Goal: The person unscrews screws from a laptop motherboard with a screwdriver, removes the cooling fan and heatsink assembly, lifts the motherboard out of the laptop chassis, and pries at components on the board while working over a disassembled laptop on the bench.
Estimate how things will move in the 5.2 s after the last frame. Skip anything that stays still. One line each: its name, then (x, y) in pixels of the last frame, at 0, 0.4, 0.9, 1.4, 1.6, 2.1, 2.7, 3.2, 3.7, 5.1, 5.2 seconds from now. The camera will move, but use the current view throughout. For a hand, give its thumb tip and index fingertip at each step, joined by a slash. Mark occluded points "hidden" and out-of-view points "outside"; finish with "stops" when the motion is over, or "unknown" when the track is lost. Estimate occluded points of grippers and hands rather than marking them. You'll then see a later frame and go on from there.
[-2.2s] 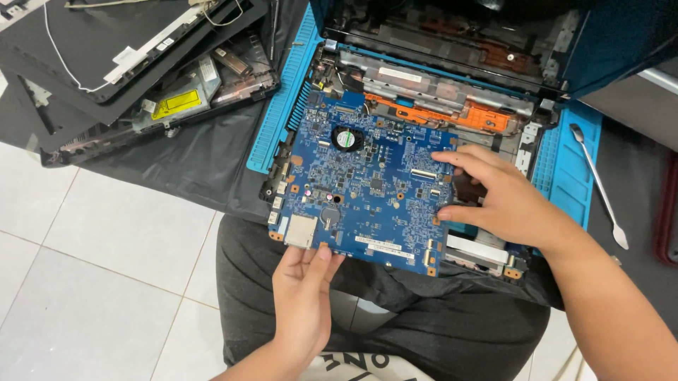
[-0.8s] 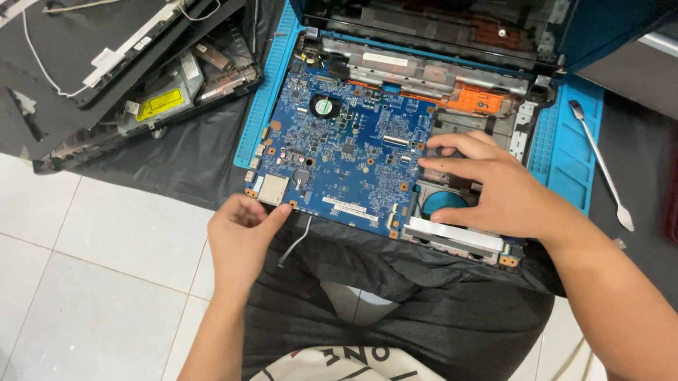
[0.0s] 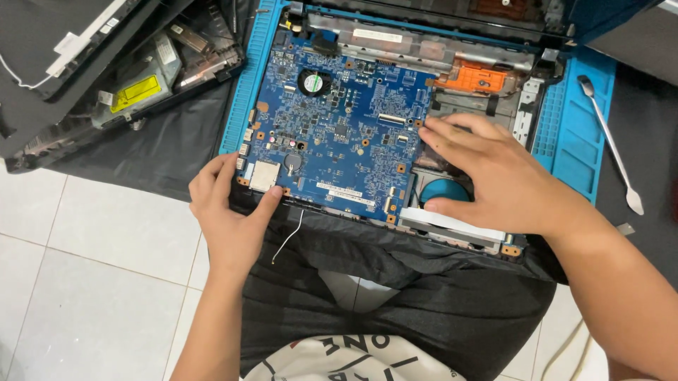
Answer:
left hand: (279, 193)/(240, 156) (296, 199)/(253, 150) (305, 206)/(277, 160) (360, 239)/(353, 195) (367, 241)/(364, 206) (366, 231)/(365, 203) (364, 231)/(361, 206) (356, 230)/(360, 212) (401, 250)/(410, 216) (376, 243)/(399, 214) (371, 246)/(393, 215)
right hand: (430, 208)/(421, 130) (429, 206)/(424, 134) (425, 200)/(426, 139) (428, 208)/(415, 174) (424, 238)/(408, 217) (421, 232)/(408, 216) (429, 198)/(426, 192) (434, 178)/(436, 176) (427, 199)/(427, 188) (431, 200)/(427, 188) (432, 196)/(432, 188)

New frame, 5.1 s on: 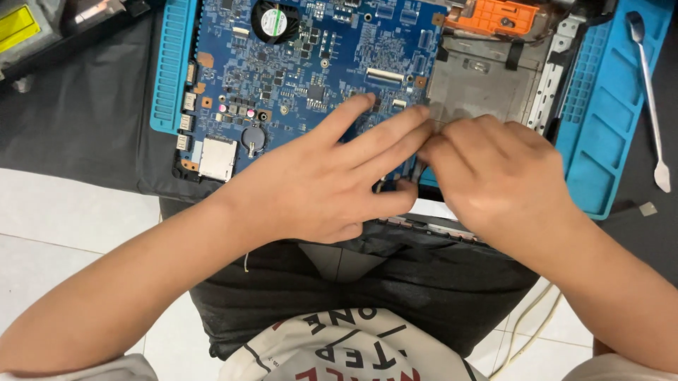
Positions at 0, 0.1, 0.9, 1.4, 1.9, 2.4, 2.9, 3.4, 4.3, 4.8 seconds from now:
thin black antenna wire: hidden hidden hidden (421, 168) (416, 178) (414, 180) (416, 185) (421, 173) (431, 153) (411, 183)
left hand: (365, 212)/(399, 181) (359, 215)/(390, 181) (370, 210)/(398, 172) (372, 211)/(398, 176) (373, 212)/(412, 175) (368, 215)/(408, 164) (366, 214)/(391, 171) (381, 226)/(411, 158) (368, 230)/(409, 175) (394, 231)/(419, 172)
right hand: (441, 159)/(439, 145) (442, 152)/(446, 144) (441, 175)/(443, 161) (432, 189)/(440, 177) (432, 194)/(429, 177) (435, 186)/(442, 178) (444, 191)/(431, 163) (443, 180)/(432, 158) (473, 156)/(475, 137) (520, 119)/(516, 110)

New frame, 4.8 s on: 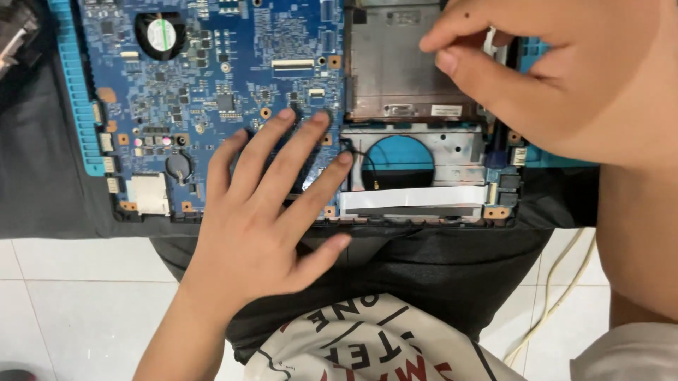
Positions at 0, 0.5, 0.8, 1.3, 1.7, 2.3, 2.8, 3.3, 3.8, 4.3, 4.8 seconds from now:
thin black antenna wire: (366, 161) (366, 161) (365, 152) (363, 136) (373, 138) (387, 141) (400, 143) (401, 147) (415, 163) (387, 154) (400, 153)
left hand: (343, 226)/(348, 158) (355, 169)/(356, 156) (343, 225)/(337, 189) (339, 222)/(342, 179) (343, 214)/(342, 181) (279, 290)/(261, 280) (290, 295)/(257, 293) (292, 277)/(261, 272) (289, 275)/(258, 278) (286, 271)/(256, 272) (270, 256)/(250, 197)
right hand: (457, 61)/(449, 51) (422, 129)/(411, 98) (394, 192)/(370, 170) (392, 122)/(386, 117) (403, 156)/(381, 151) (396, 172)/(377, 151) (398, 163)/(395, 146) (415, 172)/(400, 150) (441, 186)/(430, 173) (413, 169)/(396, 154) (395, 213)/(378, 151)

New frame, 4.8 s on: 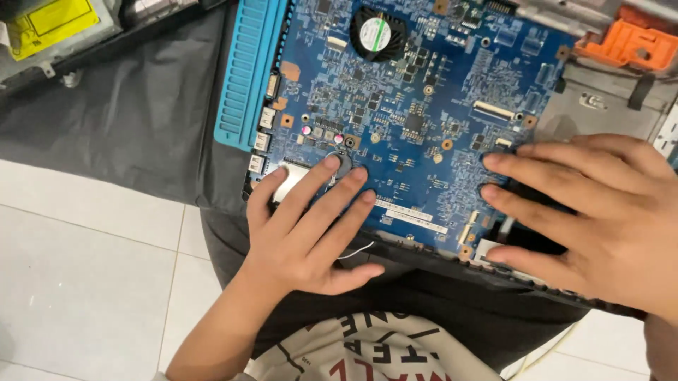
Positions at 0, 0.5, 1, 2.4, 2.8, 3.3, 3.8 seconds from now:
thin black antenna wire: (523, 200) (545, 207) stops
left hand: (382, 268)/(364, 200) (426, 273)/(412, 207) (460, 287)/(460, 205) (464, 279)/(454, 217) (474, 264)/(467, 208) (487, 260)/(485, 210) (490, 256)/(487, 204)
right hand: (499, 254)/(500, 192) (511, 222)/(527, 155) (513, 224)/(528, 159) outside outside (661, 215)/outside (669, 209)/outside

